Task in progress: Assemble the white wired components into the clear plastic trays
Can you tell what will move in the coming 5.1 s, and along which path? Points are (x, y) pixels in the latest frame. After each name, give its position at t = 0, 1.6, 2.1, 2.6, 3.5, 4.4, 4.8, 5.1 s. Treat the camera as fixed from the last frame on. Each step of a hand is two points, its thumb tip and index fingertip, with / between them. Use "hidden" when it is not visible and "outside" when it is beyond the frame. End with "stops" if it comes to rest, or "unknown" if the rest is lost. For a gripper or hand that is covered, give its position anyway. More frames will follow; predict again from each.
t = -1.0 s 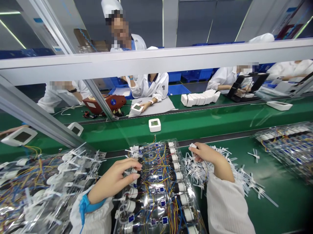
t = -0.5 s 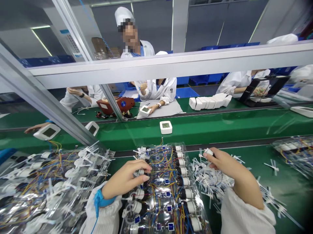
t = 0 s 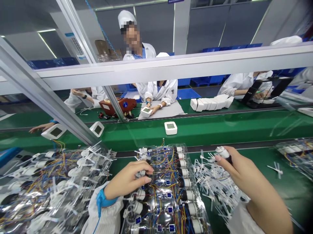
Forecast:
white and black wired pump component: (223, 153) hidden hidden hidden (164, 174) stops
white branched tube connector: (143, 173) (155, 176) (153, 171) (150, 168) (157, 171) hidden hidden hidden
left hand: (150, 179)/(153, 174) (152, 177)/(154, 163) (154, 174)/(148, 173) (150, 168)/(153, 166) (156, 169)/(159, 170) (160, 172)/(160, 173) stops

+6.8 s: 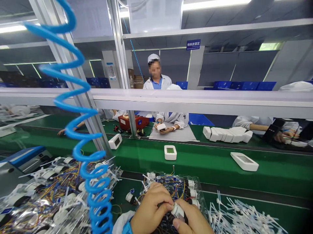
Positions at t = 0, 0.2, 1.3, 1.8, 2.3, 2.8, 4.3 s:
white and black wired pump component: (178, 211) (177, 210) (174, 203) (174, 203) (174, 204) stops
white branched tube connector: hidden hidden (167, 194) (167, 196) (168, 198) (170, 200) (170, 202)
left hand: (174, 203)/(173, 209) (173, 204)/(173, 208) (165, 200)/(173, 200) (169, 206)/(172, 204) (168, 202)/(171, 203) (169, 204)/(171, 206) (170, 203)/(172, 206)
right hand: (170, 219)/(168, 211) (170, 220)/(167, 211) (171, 206)/(168, 206) (170, 209)/(167, 205) (170, 209)/(167, 209) (168, 209)/(165, 209) (171, 210)/(167, 212)

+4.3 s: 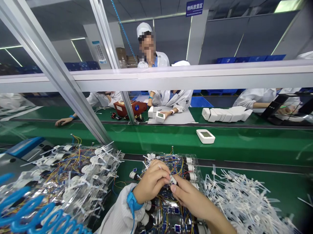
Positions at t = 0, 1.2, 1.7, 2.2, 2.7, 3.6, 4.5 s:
white and black wired pump component: (173, 181) (173, 183) (172, 195) outside outside outside outside
white branched tube connector: (169, 177) hidden (165, 185) (128, 230) outside outside hidden
left hand: (169, 178)/(170, 181) (172, 185)/(172, 187) (139, 191)/(142, 185) (116, 228)/(124, 218) outside (127, 194)/(121, 182) outside/(152, 229)
right hand: (170, 184)/(166, 185) (170, 189)/(169, 189) (169, 206)/(168, 196) outside/(138, 222) outside/(141, 229) outside (143, 183)/(136, 196)

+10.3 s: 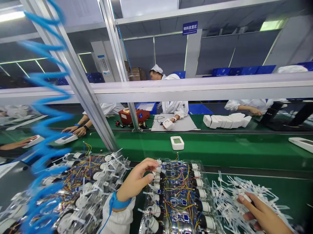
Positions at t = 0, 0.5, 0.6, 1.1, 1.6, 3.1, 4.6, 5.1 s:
white and black wired pump component: (246, 198) (240, 206) (242, 206) (253, 197) (246, 194) (196, 174) hidden hidden
white branched tube connector: (158, 164) (159, 166) (161, 166) (160, 167) (161, 168) (173, 194) hidden (178, 182)
left hand: (153, 175)/(159, 166) (154, 175)/(160, 167) (155, 174)/(160, 167) (157, 173)/(160, 168) (158, 175)/(162, 169) (177, 203)/(179, 194) (176, 181)/(178, 179) (179, 181)/(179, 178)
right hand: (239, 194)/(243, 193) (234, 200)/(235, 200) (234, 202)/(234, 202) (247, 192)/(243, 193) (247, 192)/(242, 196) (199, 173)/(189, 168) unknown

